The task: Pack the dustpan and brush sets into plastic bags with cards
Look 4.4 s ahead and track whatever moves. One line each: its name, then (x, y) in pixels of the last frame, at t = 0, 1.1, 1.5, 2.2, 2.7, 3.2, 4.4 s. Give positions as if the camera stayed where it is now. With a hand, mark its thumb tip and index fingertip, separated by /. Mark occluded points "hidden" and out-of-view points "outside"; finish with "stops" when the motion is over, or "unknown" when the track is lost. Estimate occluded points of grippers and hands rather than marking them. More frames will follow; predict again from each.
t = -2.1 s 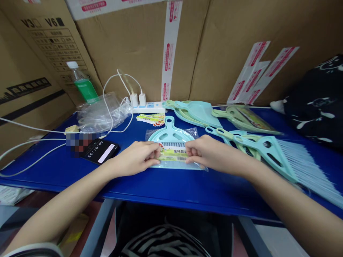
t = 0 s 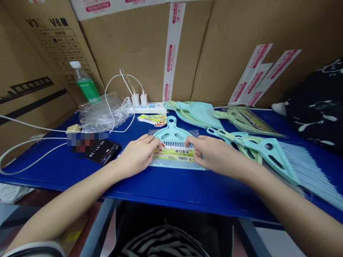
left hand: (148, 151)/(157, 151) (148, 152)/(162, 154) (152, 152)/(170, 157) (154, 154)/(169, 156) (163, 159)/(169, 156) (162, 158)/(172, 157) (159, 157)/(170, 157)
right hand: (197, 152)/(186, 150) (203, 153)/(190, 152) (200, 154)/(177, 156) (197, 156)/(179, 159) (188, 160)/(173, 158) (190, 158)/(178, 163) (193, 157)/(177, 158)

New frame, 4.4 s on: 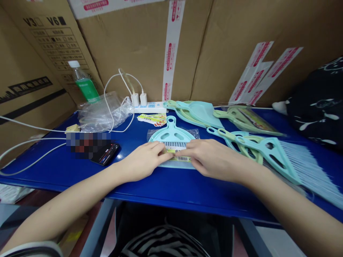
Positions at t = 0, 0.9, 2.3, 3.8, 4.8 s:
left hand: (159, 157)/(170, 157) (154, 154)/(164, 157) (140, 148)/(148, 155) (150, 155)/(166, 157) (142, 150)/(149, 157)
right hand: (193, 157)/(177, 158) (196, 153)/(181, 160) (214, 150)/(200, 158) (184, 158)/(169, 158) (199, 150)/(198, 162)

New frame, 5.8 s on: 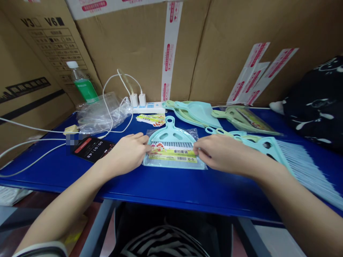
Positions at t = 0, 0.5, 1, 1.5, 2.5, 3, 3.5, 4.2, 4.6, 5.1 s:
right hand: (200, 149)/(199, 157) (199, 150)/(196, 152) (200, 151)/(195, 152) (200, 148)/(197, 152) (197, 150)/(196, 154) (202, 152)/(198, 154) (202, 152)/(198, 153) (189, 154)/(173, 158) (195, 153)/(180, 158) (207, 149)/(195, 157)

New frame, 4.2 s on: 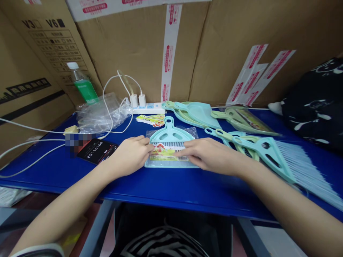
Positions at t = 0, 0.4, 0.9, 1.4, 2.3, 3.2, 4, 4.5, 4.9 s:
left hand: (146, 150)/(148, 154) (145, 150)/(147, 156) (145, 150)/(148, 155) (146, 150)/(146, 157) (153, 158)/(159, 160) (156, 161)/(169, 157) (151, 158)/(160, 159) (150, 156)/(159, 159) (149, 152)/(146, 160)
right hand: (189, 155)/(172, 159) (194, 153)/(180, 158) (207, 149)/(194, 157) (207, 149)/(199, 159) (187, 157)/(174, 162) (187, 158)/(169, 159) (193, 154)/(179, 158) (199, 151)/(189, 159) (200, 151)/(191, 159)

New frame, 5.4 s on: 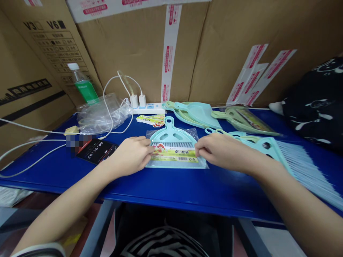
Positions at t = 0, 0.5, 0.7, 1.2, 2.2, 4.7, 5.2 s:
bagged light blue dustpan and brush set with card: (172, 146) (172, 146) (172, 145) (173, 142) (179, 134) hidden hidden
left hand: (149, 151)/(148, 158) (149, 151)/(147, 156) (149, 152)/(146, 156) (150, 154)/(148, 157) (152, 155)/(163, 149) (147, 147)/(146, 151) (147, 148)/(146, 151)
right hand: (200, 149)/(205, 161) (197, 148)/(200, 158) (196, 148)/(199, 155) (201, 141)/(194, 138) (190, 126)/(185, 121) unknown

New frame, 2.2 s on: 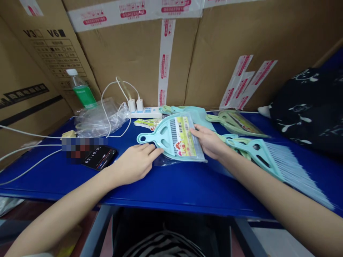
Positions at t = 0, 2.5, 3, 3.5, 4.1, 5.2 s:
bagged light blue dustpan and brush set with card: (176, 137) hidden hidden (237, 117) (242, 117) (239, 119)
left hand: (150, 158)/(161, 152) (145, 151)/(144, 155) stops

